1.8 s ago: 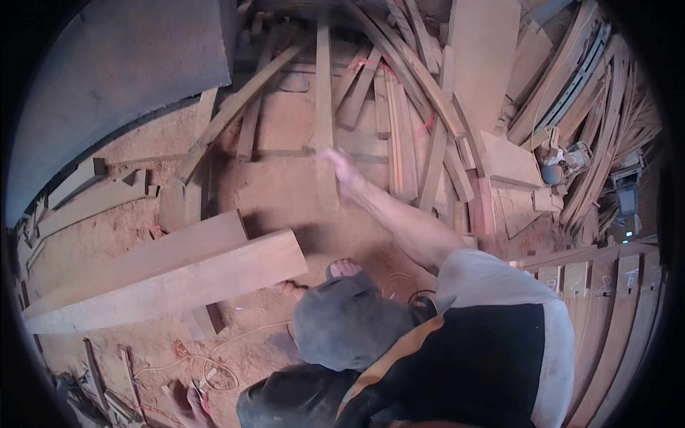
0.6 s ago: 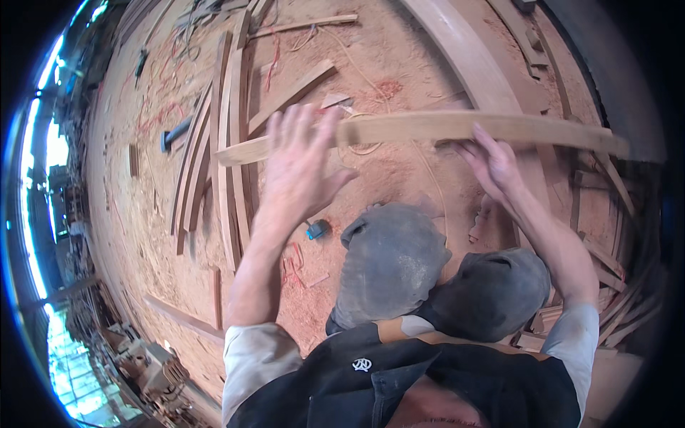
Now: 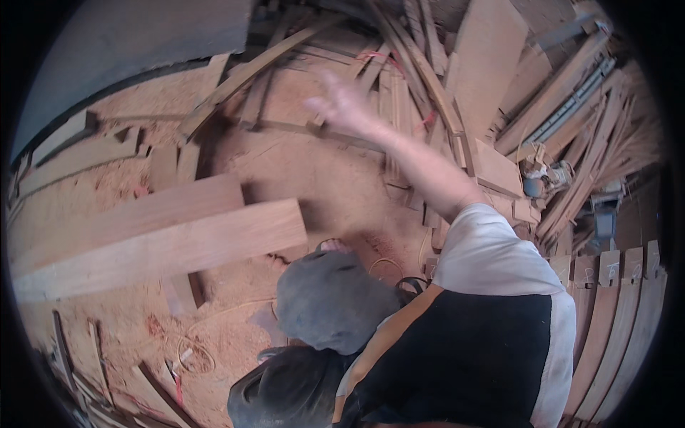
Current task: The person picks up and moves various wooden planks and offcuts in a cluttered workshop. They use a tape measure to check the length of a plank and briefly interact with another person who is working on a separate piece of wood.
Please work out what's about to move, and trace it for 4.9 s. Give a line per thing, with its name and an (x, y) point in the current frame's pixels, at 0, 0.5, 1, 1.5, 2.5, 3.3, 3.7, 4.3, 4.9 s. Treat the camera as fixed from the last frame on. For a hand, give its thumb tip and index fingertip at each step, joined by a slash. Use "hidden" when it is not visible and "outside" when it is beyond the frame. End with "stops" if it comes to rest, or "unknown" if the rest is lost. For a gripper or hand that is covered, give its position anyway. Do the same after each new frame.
long narrow curved wooden slat: (425, 73) (414, 64) (342, 94) (303, 99) (201, 89) stops
straight wooden stick: (441, 123) (441, 123) (441, 123) (441, 123) (417, 114) (328, 87) stops
pale slat with dark streaks: (345, 83) (345, 83) (345, 83) (345, 83) (345, 83) (374, 75) (374, 99) stops
long wide curved plank: (425, 90) (425, 90) (425, 90) (425, 90) (425, 90) (425, 90) (425, 90) (395, 110) (311, 115)
left hand: (209, 425)/(195, 427) (152, 385)/(138, 380) (303, 165)/(283, 160) (261, 190)/(246, 179) (138, 247)/(125, 232) (183, 370)/(169, 359) (158, 309)/(140, 286) (173, 278)/(167, 253) (290, 231)/(265, 192)
right hand: (313, 105)/(316, 77) (412, 106)/(414, 108) (292, 178)/(277, 168) (333, 122)/(323, 134) (390, 134)/(401, 125) (334, 116)/(342, 100) (413, 138)/(436, 120) (414, 118)/(402, 110) (323, 123)/(296, 127)

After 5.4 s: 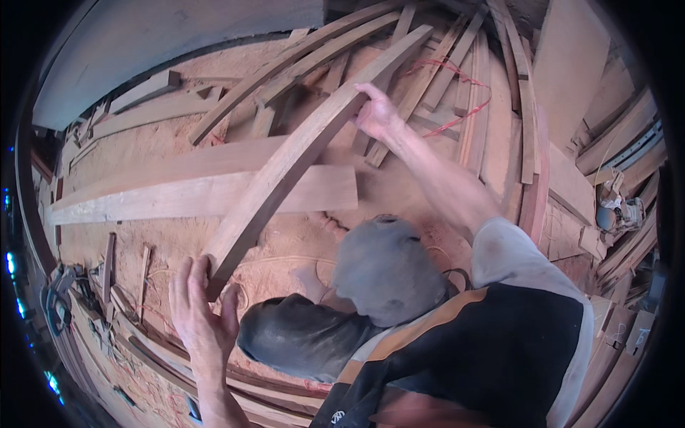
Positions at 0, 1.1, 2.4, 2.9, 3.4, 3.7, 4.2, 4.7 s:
long wide curved plank: (294, 155) (297, 147) hidden hidden hidden (208, 393) stops
short curved wooden plank: (453, 62) (453, 62) (444, 75) (322, 127) (281, 181) (261, 185) (251, 203) (251, 203)
blue tape measure: hidden hidden hidden hidden hidden (299, 357) (230, 289) (216, 248)
left hand: (225, 284)/(200, 254) (185, 302)/(159, 261) (207, 276)/(198, 261) (219, 201)/(213, 183) (186, 300)/(177, 294) (286, 344)/(270, 344) (215, 297)/(219, 287) (220, 264)/(203, 255)
right hand: (356, 84)/(346, 85) (321, 121)/(316, 117) (429, 108)/(416, 103) (364, 154)/(376, 114) (315, 158)/(300, 135) (254, 185)/(232, 175) (252, 293)/(214, 291) (220, 256)/(200, 211)

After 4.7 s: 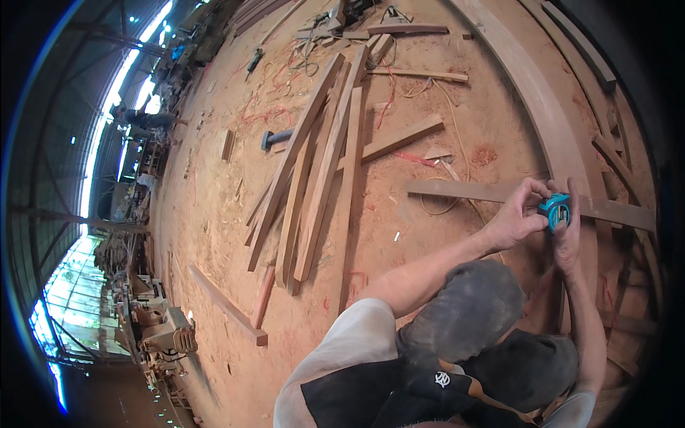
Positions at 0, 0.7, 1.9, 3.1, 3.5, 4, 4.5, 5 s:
short curved wooden plank: (530, 199) (530, 199) (530, 199) (547, 186) (554, 188) hidden hidden hidden
blue tape measure: (555, 211) (550, 232) (652, 222) (650, 239) (544, 311) hidden hidden hidden
left hand: (546, 219)/(549, 196) (540, 227)/(543, 216) (390, 178)/(392, 182) (387, 175)/(389, 176) (518, 207)/(525, 173) (394, 184)/(381, 164) (468, 188)/(473, 166) (634, 286)/(632, 278)
right hand: (560, 226)/(570, 180) (538, 245)/(550, 202) (658, 204)/(654, 212) (658, 227)/(657, 225) (545, 306)/(548, 284) (526, 326)/(530, 317) (599, 321)/(589, 339) unknown

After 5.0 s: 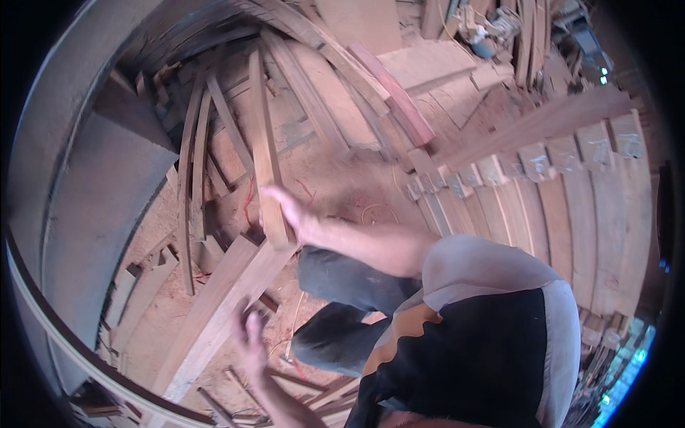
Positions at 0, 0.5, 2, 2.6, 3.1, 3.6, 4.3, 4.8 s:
pale slat with dark streaks: (264, 144) (282, 238) (335, 417) stops
brown curved wooden plank: (348, 73) (348, 73) (348, 73) (335, 63) (308, 52) (268, 49) (252, 61) (281, 22)
light curved wooden plank: (337, 51) (337, 51) (337, 51) (337, 51) (337, 51) (337, 51) (289, 47) (303, 35)
left hand: (252, 316)/(245, 300) (342, 359)/(347, 352) outside (359, 384)/(357, 380) (305, 133)/(295, 139) (264, 142)/(258, 153) (247, 109)/(241, 122) (285, 69)/(282, 89)
right hand: (264, 187)/(257, 203) (322, 295)/(317, 301) (333, 216)/(335, 214) (366, 111)/(383, 113) (330, 125)/(342, 118) (334, 122)/(342, 118) (292, 94)/(285, 100) (336, 103)/(331, 126)

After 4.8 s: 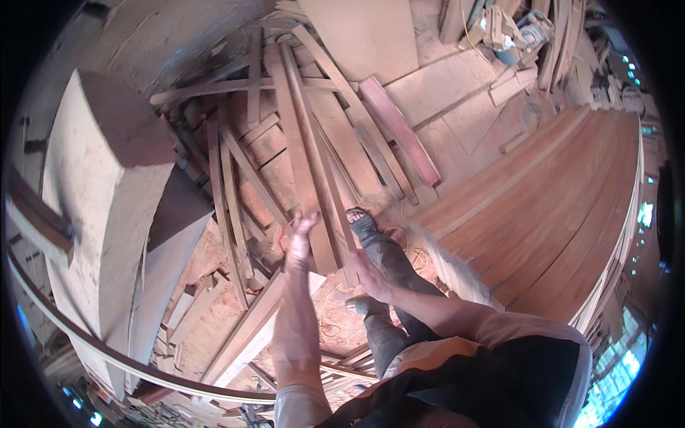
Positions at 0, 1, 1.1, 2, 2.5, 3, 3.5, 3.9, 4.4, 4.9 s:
pale slat with dark streaks: (353, 380) (353, 380) (353, 380) (353, 380) (353, 380) (353, 380) (362, 368) (364, 363) (368, 361) (371, 363)
brown curved wooden plank: (298, 160) (353, 362) (361, 387) outside outside (369, 392) (351, 364) (352, 363) (357, 357) (361, 350)
light curved wooden plank: (322, 166) (360, 329) (368, 352) (397, 397) (392, 402) (366, 360) (344, 338) (344, 339) (349, 330) (352, 325)
left hand: (313, 218)/(310, 207) (386, 400)/(362, 383) (398, 412)/(374, 397) (469, 420)/(452, 414) (468, 415)/(452, 418) (404, 384)/(397, 389) (371, 366)/(370, 368) (378, 358)/(378, 367) stops
right hand: (356, 254)/(352, 254) (342, 296)/(343, 293) (356, 325)/(356, 319) (388, 400)/(394, 390) (379, 413)/(384, 403) (360, 386)/(362, 379) (356, 375)/(359, 367) (359, 379)/(360, 369) (363, 366)/(358, 358) (349, 354)/(353, 342)

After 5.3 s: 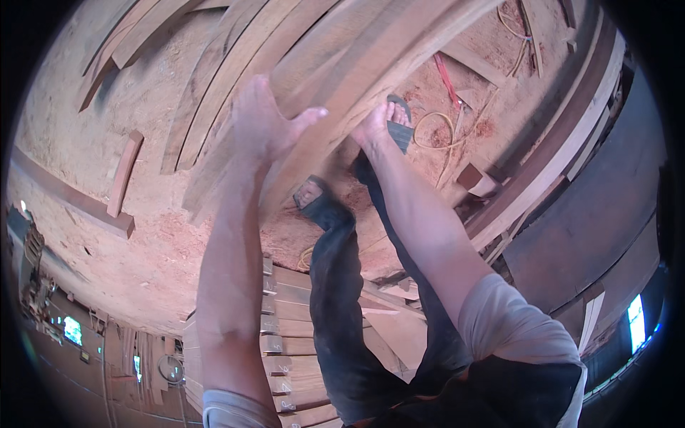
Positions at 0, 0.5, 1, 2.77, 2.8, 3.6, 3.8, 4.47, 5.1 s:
pale slat with dark streaks: (284, 91) (307, 105) (409, 314) hidden hidden hidden hidden hidden hidden
brown curved wooden plank: (342, 91) (334, 105) (495, 383) hidden hidden hidden hidden hidden hidden
light curved wooden plank: (362, 98) (360, 112) (539, 372) hidden hidden hidden hidden hidden hidden
left hand: (321, 116)/(272, 80) (328, 174)/(270, 126) outside unknown
right hand: (386, 82)/(350, 77) (372, 97)/(333, 94) (428, 333)/(321, 355) unknown

